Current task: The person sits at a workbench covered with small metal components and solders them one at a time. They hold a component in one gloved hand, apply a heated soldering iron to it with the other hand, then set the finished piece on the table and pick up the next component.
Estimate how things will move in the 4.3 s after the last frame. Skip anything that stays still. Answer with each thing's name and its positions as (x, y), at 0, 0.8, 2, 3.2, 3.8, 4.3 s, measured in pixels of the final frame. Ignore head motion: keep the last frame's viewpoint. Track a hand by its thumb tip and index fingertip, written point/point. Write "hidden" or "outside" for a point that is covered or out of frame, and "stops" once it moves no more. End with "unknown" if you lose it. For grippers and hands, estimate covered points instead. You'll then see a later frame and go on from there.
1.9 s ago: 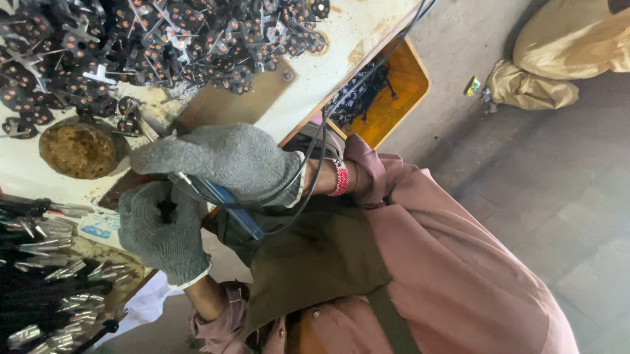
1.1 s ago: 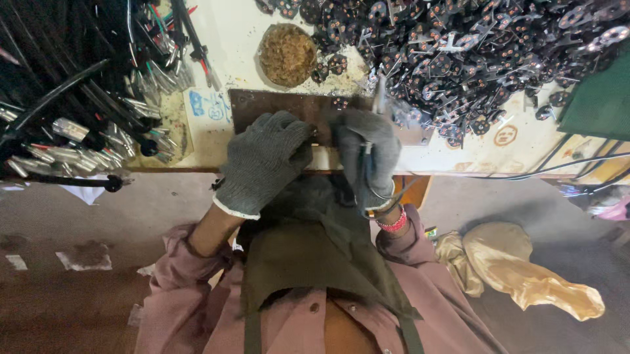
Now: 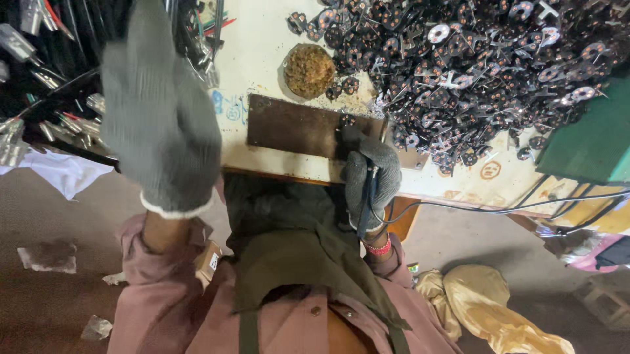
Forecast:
blue-handled soldering iron: (372, 177) (371, 187) (377, 196) (378, 188) (383, 192) (375, 199)
black cable with red and green wire ends: hidden (301, 170) (310, 171) (312, 174) (315, 184) (316, 184)
left hand: (201, 115)/(196, 96) (303, 175)/(307, 161) (311, 178)/(313, 164) (318, 181)/(317, 172) (316, 186)/(317, 180) (320, 182)/(322, 178)
right hand: (358, 156)/(366, 149) (338, 179)/(356, 160) (331, 180)/(367, 160) (339, 186)/(371, 154) (367, 178)/(370, 160) (337, 190)/(353, 181)

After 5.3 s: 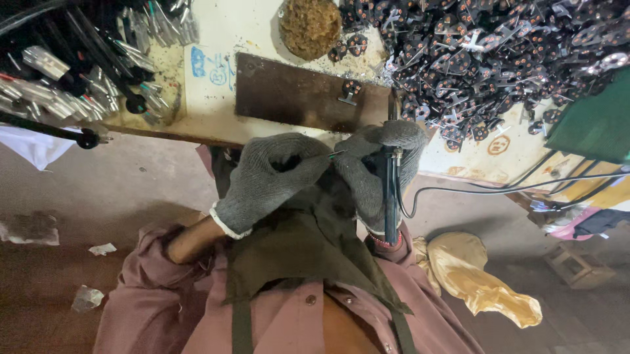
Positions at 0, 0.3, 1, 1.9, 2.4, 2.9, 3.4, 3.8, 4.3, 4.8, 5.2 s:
blue-handled soldering iron: (392, 167) (396, 167) (362, 136) (365, 171) (362, 171) (354, 172) (356, 170) (416, 170) (378, 160) (331, 166) (341, 166)
black cable with red and green wire ends: (313, 157) (292, 151) (276, 120) (267, 138) (265, 139) (266, 140) (266, 139) (263, 137) (264, 136) (303, 120) (293, 118)
small black disc component with metal tab: (350, 90) (350, 90) (328, 99) (321, 105) hidden hidden hidden (319, 105) (321, 109) (323, 102) (321, 102)
left hand: (320, 164)/(320, 158) (315, 138)/(309, 130) (298, 116)/(293, 110) (314, 121)/(310, 111) (316, 123)/(315, 115) (315, 127)/(311, 121) (316, 125)/(312, 120) (310, 120)/(312, 114) (313, 126)/(315, 116) (321, 115)/(304, 111) (316, 112)/(304, 112)
right hand: (338, 158)/(379, 134) (354, 140)/(391, 130) (324, 120)/(350, 109) (340, 162)/(348, 147) (338, 162)/(347, 146) (336, 160)/(345, 145) (334, 162)/(343, 143) (394, 159)/(394, 146) (369, 136)/(374, 128) (324, 156)/(329, 138) (346, 148)/(338, 136)

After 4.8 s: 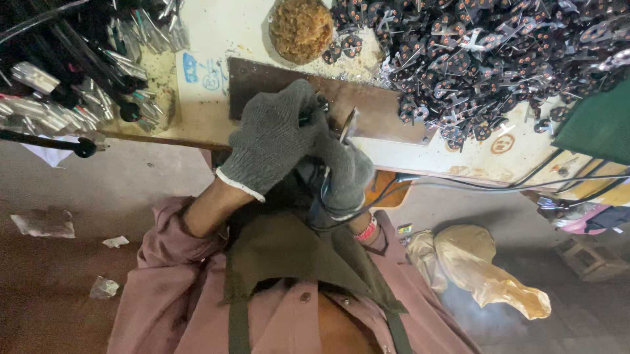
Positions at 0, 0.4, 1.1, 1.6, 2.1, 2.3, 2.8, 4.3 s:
blue-handled soldering iron: (332, 165) (341, 165) (371, 165) (385, 157) (384, 159) (384, 154) (382, 162) (365, 143)
black cable with red and green wire ends: (301, 120) (291, 118) (315, 125) (310, 127) (320, 130) (318, 128) (253, 47) (260, 134)
small black disc component with metal tab: (321, 102) (317, 102) (329, 116) (322, 118) (326, 116) (326, 115) (252, 12) (330, 105)
left hand: (320, 115)/(302, 111) (313, 112)/(302, 112) (306, 147)/(321, 125) (307, 137)/(306, 129) (315, 138)/(313, 136) (318, 134)/(316, 131) (259, 48)/(260, 46) (321, 117)/(317, 104)
right hand: (325, 155)/(329, 136) (346, 147)/(339, 134) (326, 147)/(338, 139) (341, 137)/(367, 132) (343, 136)/(376, 123) (339, 137)/(381, 121) (350, 135)/(376, 129) (334, 137)/(356, 117)

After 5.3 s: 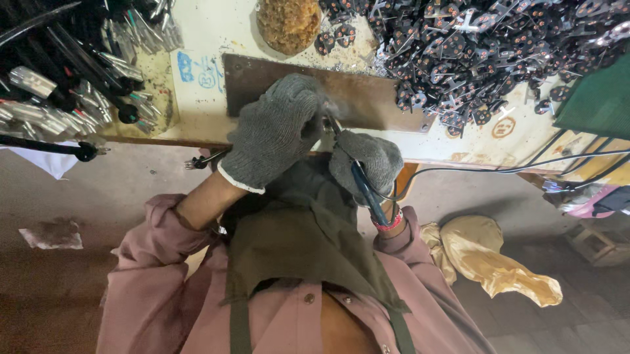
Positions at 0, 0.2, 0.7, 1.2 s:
right hand: (332, 155)/(346, 142) (335, 152)/(348, 142) (336, 154)/(343, 141) (352, 149)/(348, 139)

